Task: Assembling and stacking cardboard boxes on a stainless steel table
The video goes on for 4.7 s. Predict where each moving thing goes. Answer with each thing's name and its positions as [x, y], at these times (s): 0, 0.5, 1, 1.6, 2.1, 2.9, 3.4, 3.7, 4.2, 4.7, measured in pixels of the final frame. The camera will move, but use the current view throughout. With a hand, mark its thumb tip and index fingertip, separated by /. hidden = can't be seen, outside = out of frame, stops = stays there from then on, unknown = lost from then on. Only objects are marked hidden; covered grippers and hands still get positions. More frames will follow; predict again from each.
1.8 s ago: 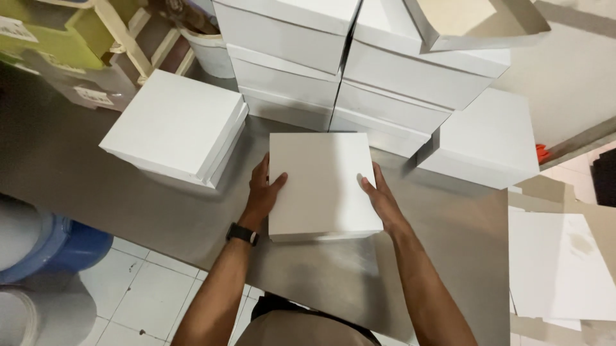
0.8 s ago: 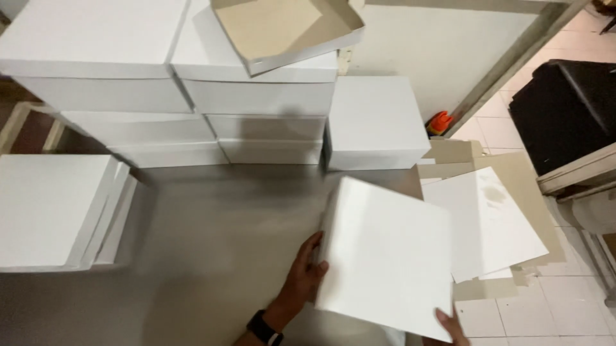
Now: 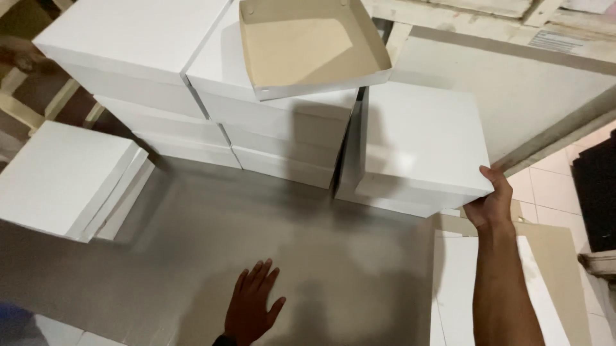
closed white cardboard box: [421, 142] [416, 134] [409, 134] [409, 134] [409, 134] [409, 134] [409, 134] [414, 132] [429, 196] [372, 287]
left hand: [284, 297]/[278, 269] [286, 296]/[279, 268] [284, 295]/[278, 267] [284, 296]/[278, 268] [284, 298]/[277, 270] [284, 300]/[277, 274] [351, 223]/[330, 188] [381, 197]/[349, 161] [357, 219]/[347, 206] [307, 290]/[317, 260]
right hand: [481, 171]/[471, 158] [477, 159]/[481, 162] [429, 206]/[434, 193] [424, 204]/[428, 194] [453, 210]/[473, 199] [441, 195]/[447, 195] [463, 195]/[481, 174] [475, 182]/[480, 171] [479, 263]/[478, 246] outside/[422, 316]

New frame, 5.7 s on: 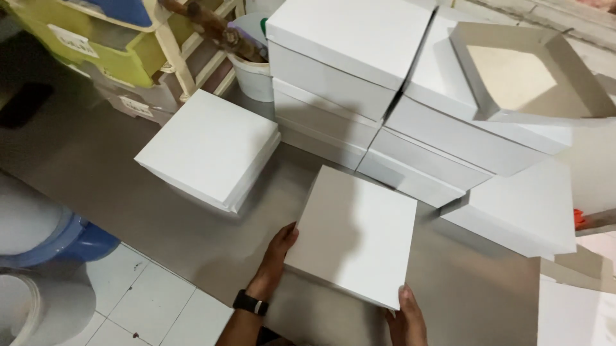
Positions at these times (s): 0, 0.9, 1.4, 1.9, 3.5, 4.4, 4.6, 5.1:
closed white cardboard box: [354, 235] [325, 200] [323, 197] [322, 202] [337, 218] [333, 214] [338, 216] [364, 231]
white cardboard lid: [206, 146] [207, 141] [206, 141] [134, 157] hidden [138, 190] [147, 186] [161, 178]
white cardboard lid: [254, 171] [243, 176] [239, 176] [179, 199] hidden [178, 209] [188, 205] [198, 196]
left hand: [293, 227]/[298, 220] [194, 183]/[199, 186] [196, 194]/[187, 196] [101, 246]/[95, 220] unknown
right hand: [403, 287]/[392, 277] [349, 251]/[348, 250] [349, 253]/[349, 252] [355, 256]/[354, 257] [307, 253]/[320, 223] [379, 252]/[384, 234] [387, 257]/[387, 248] [415, 278]/[417, 261]

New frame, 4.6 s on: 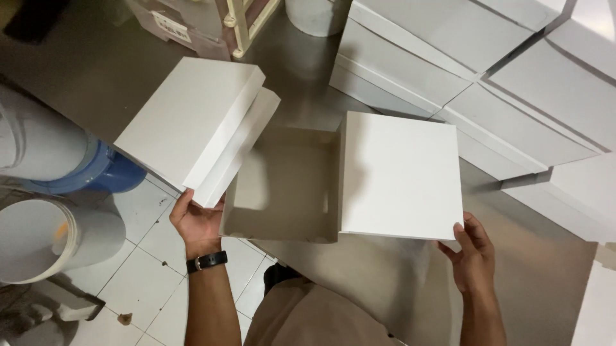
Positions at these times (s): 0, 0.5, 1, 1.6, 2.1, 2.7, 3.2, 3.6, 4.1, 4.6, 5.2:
closed white cardboard box: [400, 176] [423, 195] [428, 192] [446, 187] [457, 188] [445, 182] [435, 181] [432, 179] [428, 176] [406, 171] [406, 171]
open cardboard box base: [284, 185] [284, 185] [284, 185] [284, 185] [284, 185] [284, 185] [284, 185] [284, 185] [284, 185] [284, 185] [290, 169]
white cardboard lid: [190, 123] [201, 115] [200, 114] [199, 113] [203, 123] [209, 128] [196, 130] [150, 147] [149, 143] [131, 137] [153, 119]
white cardboard lid: [241, 149] [251, 140] [252, 139] [258, 140] [265, 148] [272, 153] [261, 154] [227, 157] [220, 158] [196, 163] [219, 147]
left hand: [194, 192]/[192, 179] [207, 182]/[202, 185] [209, 182]/[205, 176] [207, 184]/[200, 164] [208, 193]/[202, 170] [211, 198]/[205, 176] [202, 198]/[196, 174] [177, 208]/[169, 184] [174, 207]/[161, 191] [154, 205]/[148, 189] [176, 179]/[155, 175]
right hand: [458, 227]/[457, 216] [483, 250]/[485, 233] [485, 248]/[484, 235] [488, 257]/[499, 232] [497, 251]/[505, 229] [485, 242]/[490, 209] [474, 228]/[474, 203] [477, 225]/[470, 206] [475, 224]/[468, 219] [320, 239]/[311, 222] [308, 223]/[297, 218]

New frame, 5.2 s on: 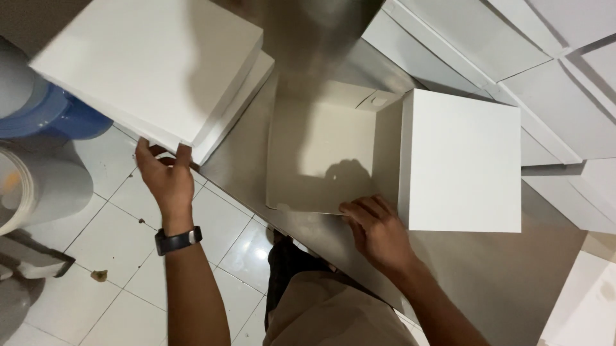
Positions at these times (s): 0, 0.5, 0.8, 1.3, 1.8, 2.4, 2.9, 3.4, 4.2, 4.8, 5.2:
closed white cardboard box: [463, 161] [463, 161] [463, 161] [480, 178] [499, 194] outside stops
open cardboard box base: [334, 149] [336, 148] [339, 148] [330, 150] [379, 125] [525, 197] [486, 180] [456, 181] stops
white cardboard lid: [149, 62] [161, 63] [161, 63] [161, 63] [161, 63] [161, 63] [161, 63] [161, 63] [171, 56] [210, 20] [544, 168]
white cardboard lid: [234, 108] [254, 117] stops
left hand: [180, 146]/[151, 138] [171, 174]/[133, 160] [291, 190]/[259, 153] [258, 188]/[260, 154] [280, 175]/[279, 141] [454, 221]/[458, 183] [430, 223]/[416, 179] [361, 218]/[354, 184] [183, 117]/[163, 133] [188, 117]/[137, 88] [404, 203]/[387, 145]
right hand: [349, 213]/[337, 207] [495, 204]/[512, 185] [510, 198]/[535, 193] [523, 218]/[516, 218] [507, 237]/[503, 235] [614, 278]/[577, 220] [609, 267]/[559, 211] [505, 269]/[486, 236] [513, 261]/[499, 250] [518, 257]/[503, 242] outside

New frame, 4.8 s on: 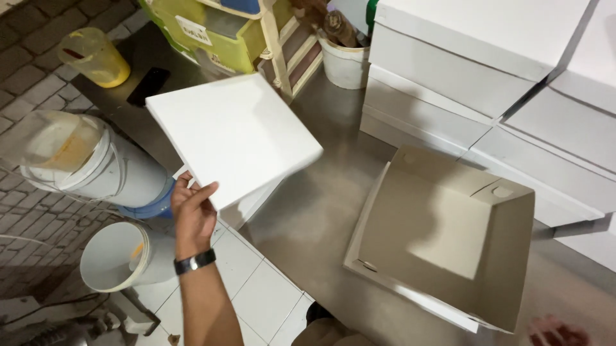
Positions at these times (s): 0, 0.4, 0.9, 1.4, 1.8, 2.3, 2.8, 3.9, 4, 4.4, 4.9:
open cardboard box base: [446, 238] [446, 238] [446, 238] [446, 238] [446, 238] [446, 238] [446, 238] [414, 285] [413, 283] [424, 290] [427, 293]
white cardboard lid: [234, 137] [433, 202] [463, 227] [445, 227] [445, 228] [458, 215] [223, 89] [231, 162] stops
white lid with brown inside: hidden outside outside outside outside outside hidden [465, 230] [469, 232] [472, 229] [466, 233]
left hand: [217, 186]/[195, 173] [317, 225]/[312, 191] [375, 222]/[375, 199] [373, 222]/[370, 205] [368, 226]/[370, 210] [384, 231]/[378, 198] [208, 177]/[196, 167] [395, 215]/[392, 187] [403, 217]/[396, 187] [409, 235]/[397, 195] [412, 243]/[395, 200]
right hand: [586, 341]/[562, 321] [600, 336]/[585, 277] [549, 273]/[559, 249] [516, 265]/[528, 245] [528, 264]/[529, 248] outside unknown

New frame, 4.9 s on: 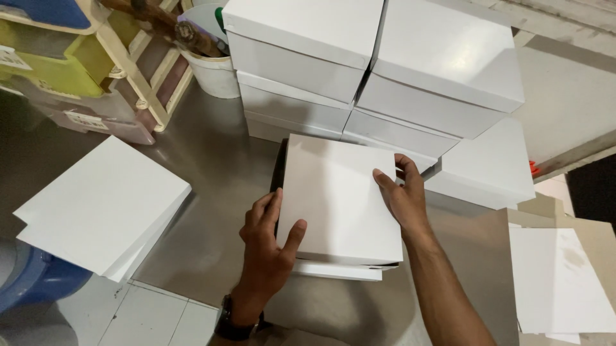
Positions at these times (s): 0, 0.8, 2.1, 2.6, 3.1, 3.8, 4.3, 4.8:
open cardboard box base: [332, 262] [280, 181] [261, 204] [261, 204] [295, 221] [317, 241] [374, 256] [376, 265]
white lid with brown inside: [340, 200] [347, 201] [373, 223] [362, 220] [357, 220] [359, 225] [536, 246] outside
left hand: [302, 223]/[281, 190] [311, 231]/[289, 193] [277, 220]/[288, 208] [300, 214]/[312, 202] [328, 185]/[337, 186] [328, 194]/[335, 190] [334, 206]/[335, 191] [296, 252]/[292, 223]
right hand: [377, 172]/[389, 159] [382, 171]/[393, 158] [388, 182]/[385, 156] [366, 193]/[355, 166] [358, 190]/[349, 168] [356, 195]/[347, 171] [563, 192]/[546, 160] outside

